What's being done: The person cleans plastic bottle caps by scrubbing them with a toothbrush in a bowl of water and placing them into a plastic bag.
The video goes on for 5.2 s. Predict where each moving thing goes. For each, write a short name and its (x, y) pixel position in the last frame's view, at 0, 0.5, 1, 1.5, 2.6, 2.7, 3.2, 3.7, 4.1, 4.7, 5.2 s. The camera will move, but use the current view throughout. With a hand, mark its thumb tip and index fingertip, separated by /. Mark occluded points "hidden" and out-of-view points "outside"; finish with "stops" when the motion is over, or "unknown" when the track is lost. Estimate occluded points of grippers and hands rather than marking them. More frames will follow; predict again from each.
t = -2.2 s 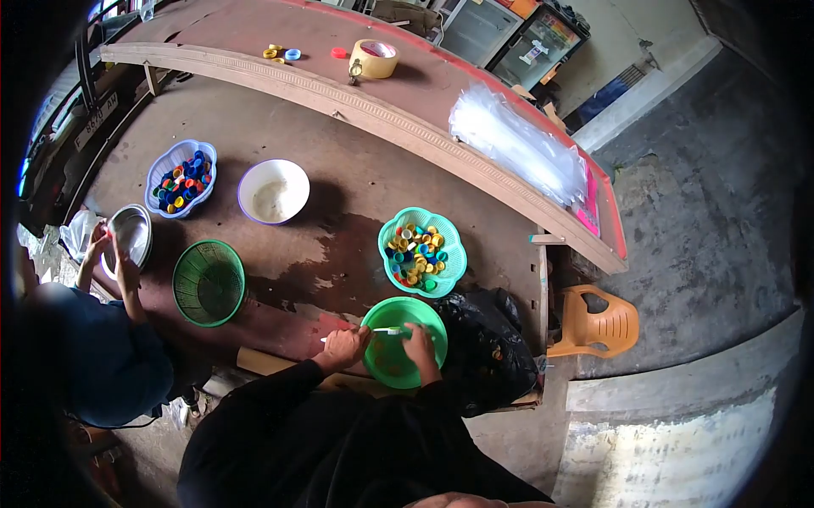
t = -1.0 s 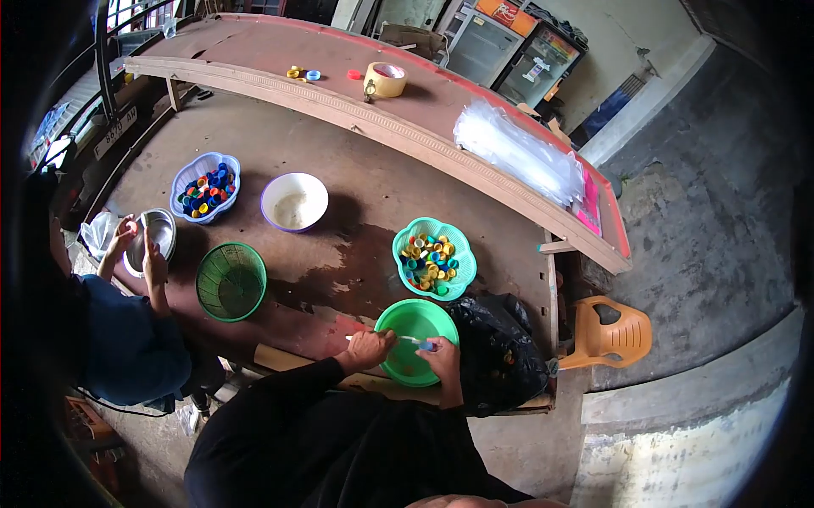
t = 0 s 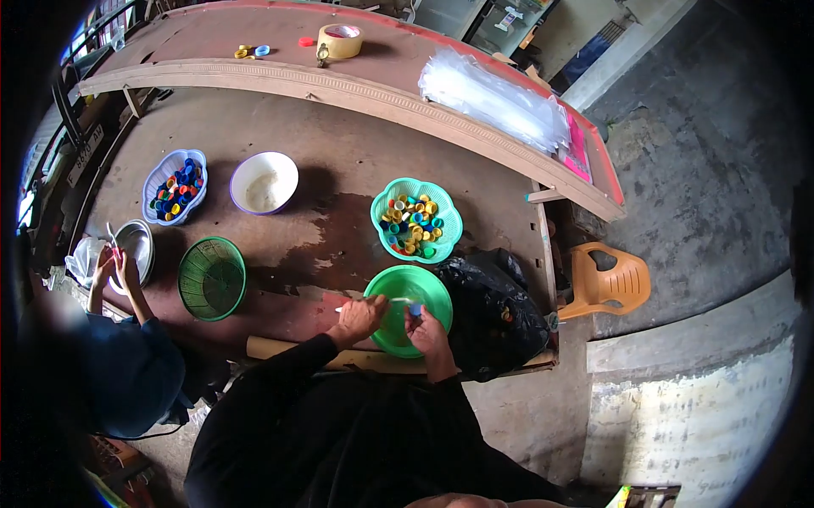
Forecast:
right hand: (424, 305)/(412, 304) (424, 304)/(409, 302) (426, 305)/(414, 300) (422, 306)/(408, 300) (408, 311)/(425, 286) (410, 312)/(428, 287) (411, 316)/(431, 290) (407, 318)/(425, 292) stops

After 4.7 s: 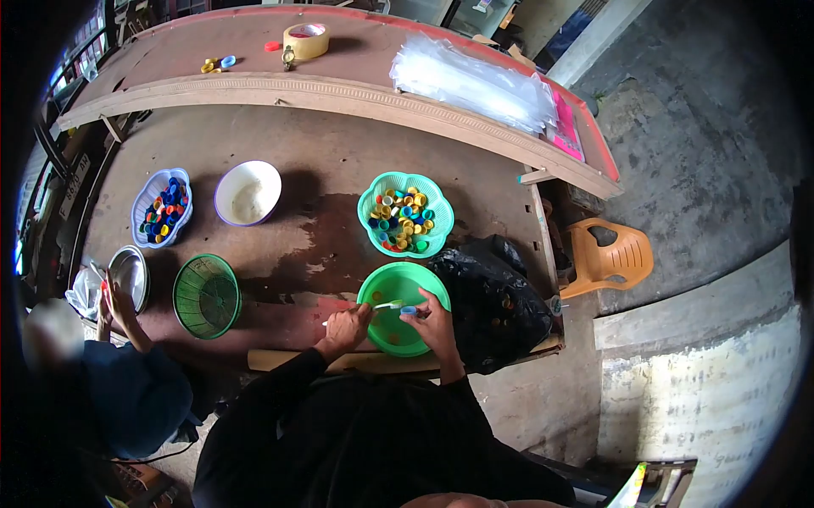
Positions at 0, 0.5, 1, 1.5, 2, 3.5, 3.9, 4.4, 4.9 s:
light blue bottle cap: (408, 311) (405, 311) (404, 314) (406, 308) (406, 307) (412, 314) (416, 292) (406, 261) (397, 231)
right hand: (402, 318)/(420, 291) (401, 318)/(419, 290) (399, 315)/(417, 289) (400, 311)/(418, 285) (400, 312)/(416, 285) (423, 307)/(410, 311) (411, 290)/(412, 283) (404, 265)/(408, 255) (389, 310)/(384, 295)

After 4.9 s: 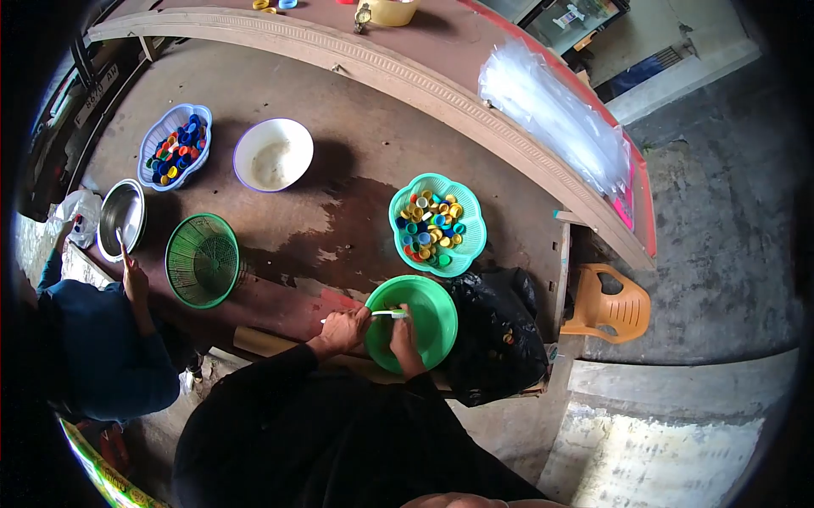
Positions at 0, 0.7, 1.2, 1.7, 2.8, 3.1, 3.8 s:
white and green toothbrush: (365, 315) (373, 321) (371, 320) (384, 329) stops
left hand: (370, 322)/(363, 316) (383, 332)/(375, 325) stops
right hand: (394, 320)/(393, 304) (404, 337)/(420, 318) (418, 333)/(419, 324) (428, 323)/(412, 317) (431, 324)/(417, 316) (434, 323)/(419, 315) (406, 335)/(442, 304)

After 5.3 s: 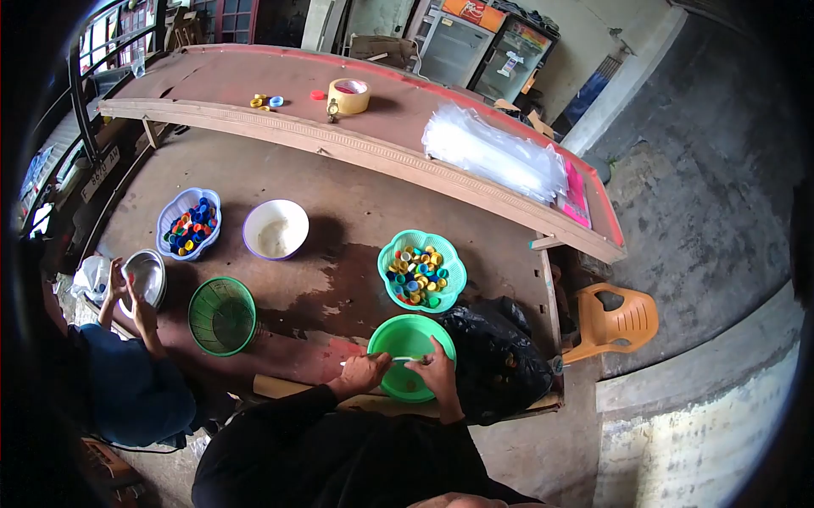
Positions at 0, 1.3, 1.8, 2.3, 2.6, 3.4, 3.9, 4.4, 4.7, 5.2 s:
right hand: (406, 365)/(432, 338) (406, 360)/(429, 332) (414, 353)/(425, 338) (427, 352)/(414, 350) (431, 353)/(417, 351) (408, 365)/(426, 345) stops

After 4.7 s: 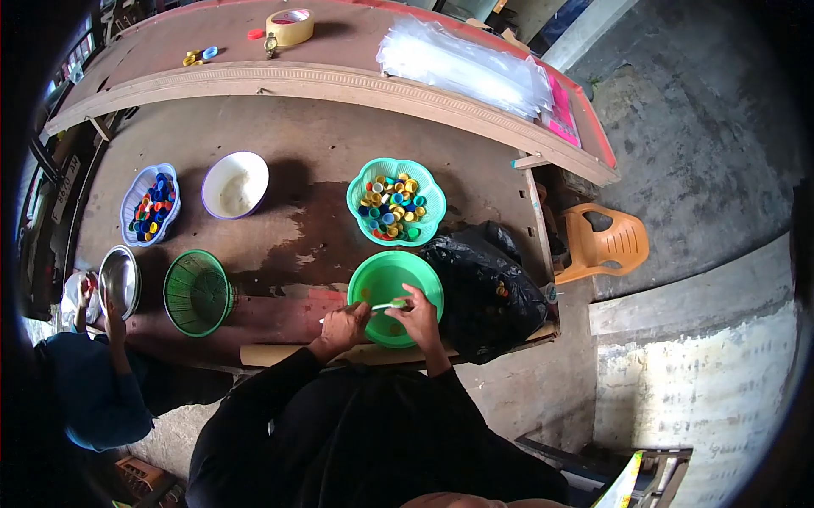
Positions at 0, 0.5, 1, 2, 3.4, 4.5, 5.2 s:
white and green toothbrush: (362, 311) (363, 308) (352, 300) (349, 297) (358, 308) (347, 305) (339, 296)
yellow bottle cap: (403, 305) (402, 303) (396, 293) (397, 214) hidden hidden hidden
left hand: (371, 317)/(361, 313) (369, 313)/(361, 310) (362, 306)/(354, 306) (355, 300)/(348, 300) (358, 315)/(350, 313) (347, 311)/(341, 311) (342, 303)/(335, 303)
right hand: (388, 311)/(404, 285) (388, 308)/(404, 282) (386, 301)/(400, 277) (395, 233)/(392, 217) (523, 313)/(530, 298) (514, 313)/(550, 306) (477, 294)/(483, 287)

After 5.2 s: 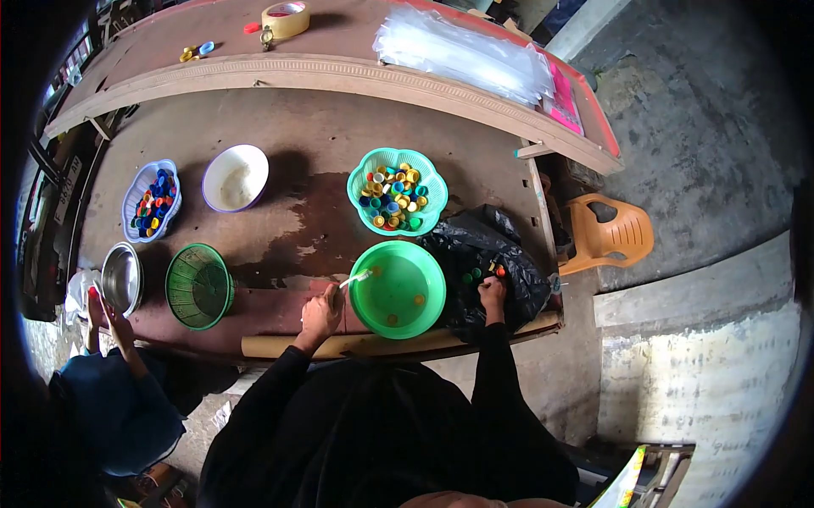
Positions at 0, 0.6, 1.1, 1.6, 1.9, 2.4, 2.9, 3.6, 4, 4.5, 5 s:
white and green toothbrush: (340, 287) (345, 289) (369, 283) (355, 279) (347, 290) (351, 293) (354, 295) (354, 295) (361, 300) (357, 295) (359, 294)
dark blue bottle cap: hidden (420, 287) (395, 290) (409, 285) (399, 285) (393, 289) stops
left hand: (343, 294)/(335, 294) (349, 296)/(342, 296) (379, 298)/(367, 288) (370, 292)/(358, 286) (351, 296)/(345, 293) (357, 299)/(351, 293) (362, 303)/(360, 297) stops
right hand: (480, 284)/(486, 277) (411, 291)/(415, 281) (402, 284)/(401, 286) (403, 290)/(408, 274) (401, 292)/(399, 276) (389, 295)/(396, 282) (393, 297)/(403, 290) stops

